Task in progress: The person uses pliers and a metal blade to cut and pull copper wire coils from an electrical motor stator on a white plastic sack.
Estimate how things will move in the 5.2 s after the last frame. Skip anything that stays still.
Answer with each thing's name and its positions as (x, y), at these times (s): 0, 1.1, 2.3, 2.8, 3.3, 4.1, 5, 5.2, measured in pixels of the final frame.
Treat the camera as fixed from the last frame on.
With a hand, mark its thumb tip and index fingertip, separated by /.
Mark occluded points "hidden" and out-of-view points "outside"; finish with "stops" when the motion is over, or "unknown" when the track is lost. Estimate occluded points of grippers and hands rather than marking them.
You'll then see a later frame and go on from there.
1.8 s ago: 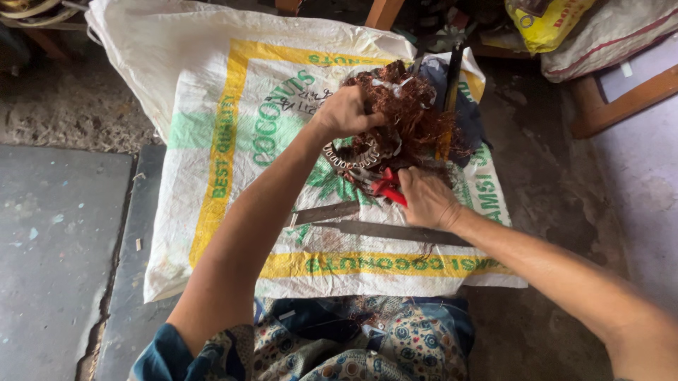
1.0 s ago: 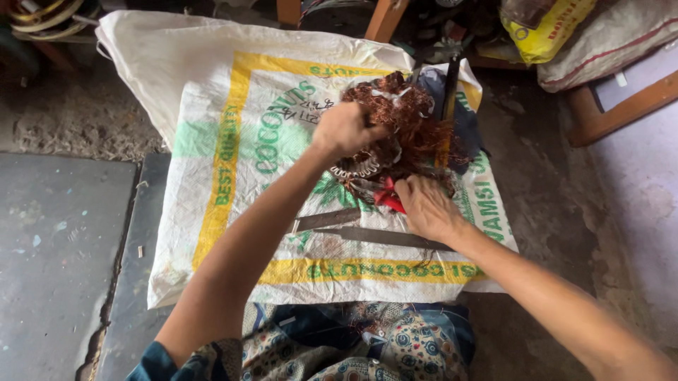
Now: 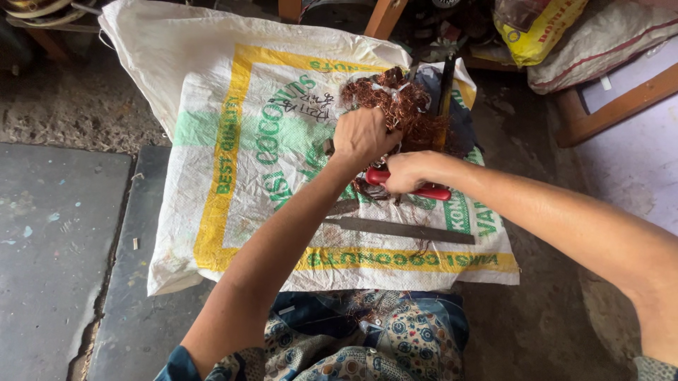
red-handled pliers: (390, 180) (387, 190) (386, 186) (390, 192) (391, 180) (373, 174) (397, 183) (388, 188)
ring-shaped motor stator: (358, 153) (361, 151) (355, 137) (364, 153) (359, 154) (357, 152) (369, 151) (361, 151)
copper wire coil: (372, 187) (367, 184) (367, 173) (372, 187) (372, 188) (372, 190) (373, 186) (363, 187)
left hand: (403, 134)/(370, 137) (389, 128)/(367, 129) (375, 104)/(371, 111) (388, 129)/(363, 135) (398, 138)/(363, 140) (401, 132)/(373, 130) (391, 120)/(368, 128) (381, 123)/(362, 129)
right hand: (399, 189)/(406, 184) (408, 200)/(406, 190) (396, 194)/(407, 182) (425, 202)/(416, 197) (420, 193)/(417, 195) (397, 185)/(402, 184) (418, 186)/(415, 180) (397, 188)/(394, 178)

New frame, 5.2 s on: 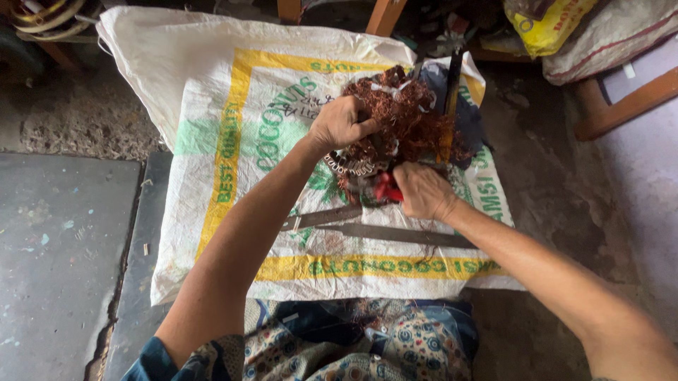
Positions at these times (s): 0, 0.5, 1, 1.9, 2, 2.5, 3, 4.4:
red-handled pliers: (388, 188) (407, 194) (396, 189) (374, 173) (378, 175) (385, 186) (378, 185) (386, 174)
ring-shaped motor stator: (358, 152) (342, 150) (357, 155) (348, 153) (348, 154) (355, 151) (340, 144) (354, 154)
left hand: (378, 123)/(360, 129) (363, 113)/(344, 127) (384, 122)/(359, 125) (375, 116)/(351, 125) (375, 117)/(353, 125) (379, 116)/(353, 126) (361, 108)/(356, 119) (380, 119)/(359, 128)
right hand: (397, 189)/(394, 179) (436, 190)/(424, 181) (427, 202)/(427, 200) (391, 184)/(392, 184) (395, 187)/(399, 183) (415, 196)/(409, 191) (394, 192)/(396, 180) (407, 192)/(405, 189)

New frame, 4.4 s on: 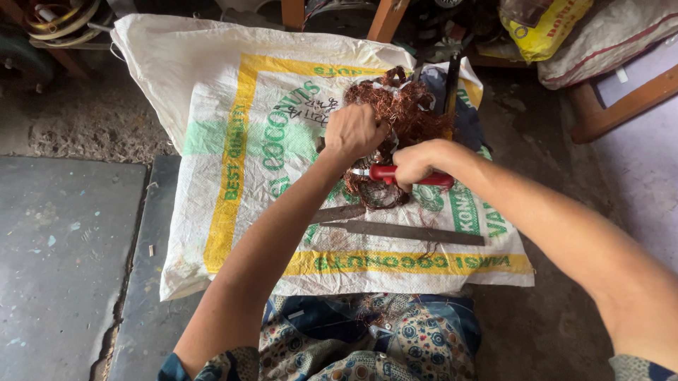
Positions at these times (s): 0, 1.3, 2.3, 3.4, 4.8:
red-handled pliers: (390, 175) (376, 171) (403, 192) (375, 172) (435, 160)
ring-shaped motor stator: (358, 155) (355, 153) (339, 150) (347, 154) (328, 165)
copper wire coil: (376, 190) (363, 187) (376, 192) (367, 191) (411, 181)
left hand: (384, 122)/(363, 130) (384, 128)/(364, 133) (354, 103)/(333, 118) (374, 114)/(351, 126) (336, 123)/(335, 140)
right hand: (411, 191)/(408, 189) (396, 197)/(397, 185) (426, 206)/(420, 200) (381, 197)/(391, 185) (423, 171)/(424, 168)

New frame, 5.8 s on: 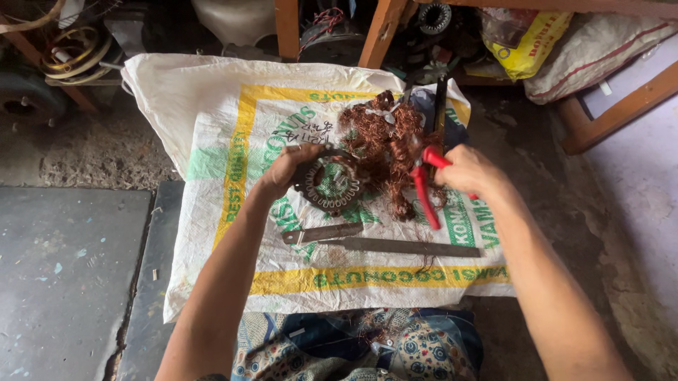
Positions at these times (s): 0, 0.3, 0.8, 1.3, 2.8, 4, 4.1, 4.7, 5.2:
red-handled pliers: (428, 175) (413, 201) (413, 201) (413, 201) (413, 201) (443, 146) (450, 125) (393, 218) (381, 211)
ring-shaped motor stator: (329, 179) (335, 179) (333, 176) (319, 171) (328, 174) stops
left hand: (312, 148)/(323, 154) (322, 150)/(334, 145) (312, 144)/(326, 147) (335, 139)/(327, 138) (342, 149)/(329, 154) (342, 146)/(327, 157) (340, 143)/(326, 156) (351, 148)/(334, 163) (348, 145)/(325, 162)
right hand: (440, 181)/(443, 183) (391, 155)/(410, 139) (354, 167)/(360, 164) (402, 129)/(403, 129) (388, 120)/(404, 103) (476, 153)/(485, 154) (489, 143)/(496, 134) (414, 250)/(408, 241) (402, 238)/(402, 235)

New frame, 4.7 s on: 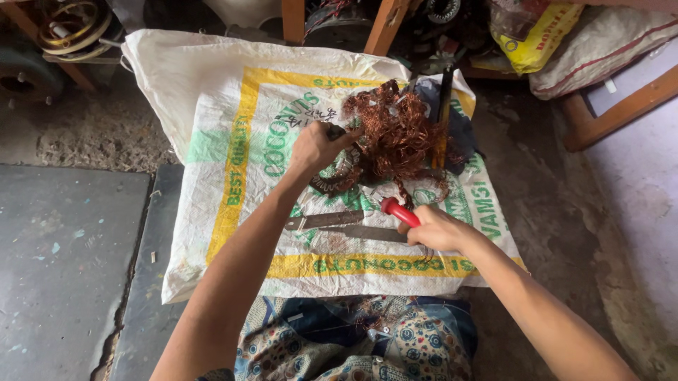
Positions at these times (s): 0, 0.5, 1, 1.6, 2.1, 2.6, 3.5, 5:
red-handled pliers: (398, 211) (386, 203) (400, 187) (361, 214) (369, 206) (383, 208) (386, 209) (383, 204)
right hand: (415, 243)/(409, 234) (403, 230)/(402, 227) (397, 219)/(391, 202) (356, 233)/(372, 198) (390, 229)/(389, 223) (400, 233)/(392, 227) (394, 229)/(384, 223) (382, 229)/(394, 221)

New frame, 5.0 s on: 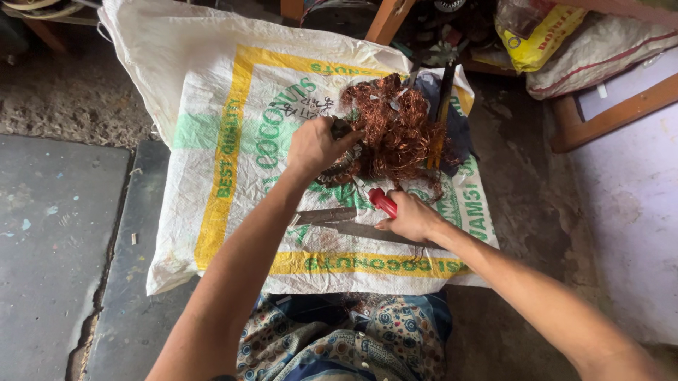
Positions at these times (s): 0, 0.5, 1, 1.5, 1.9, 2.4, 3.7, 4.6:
right hand: (379, 225)/(391, 217) (409, 211)/(402, 193) (405, 220)/(397, 211) (381, 213)/(394, 205) (378, 211)/(396, 215) (370, 228)/(385, 212) (400, 221)/(400, 194) (403, 229)/(400, 223)

